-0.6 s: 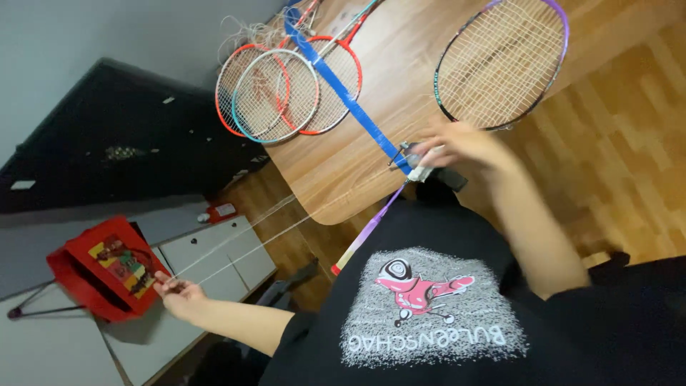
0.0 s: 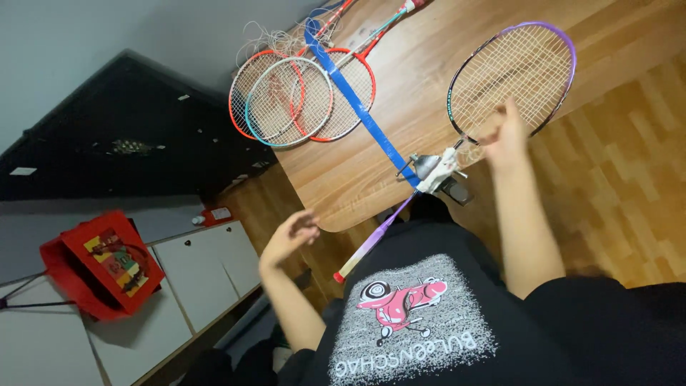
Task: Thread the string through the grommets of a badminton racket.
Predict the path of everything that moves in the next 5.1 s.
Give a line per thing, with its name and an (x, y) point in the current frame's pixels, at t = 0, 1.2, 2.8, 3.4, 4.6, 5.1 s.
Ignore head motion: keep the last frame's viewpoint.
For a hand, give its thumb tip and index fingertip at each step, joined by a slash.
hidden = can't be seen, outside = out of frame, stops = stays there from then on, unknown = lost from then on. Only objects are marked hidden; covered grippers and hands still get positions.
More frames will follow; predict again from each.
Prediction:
white racket string: (472, 150) (459, 156) (516, 151) (506, 148) (491, 156) (461, 149)
left hand: (312, 236)/(312, 212) (375, 138)/(364, 130) (268, 85)/(289, 99) (330, 144)/(346, 119) (462, 200)/(460, 203) (411, 170)/(434, 154)
right hand: (514, 101)/(497, 106) (448, 143)/(444, 150) unknown

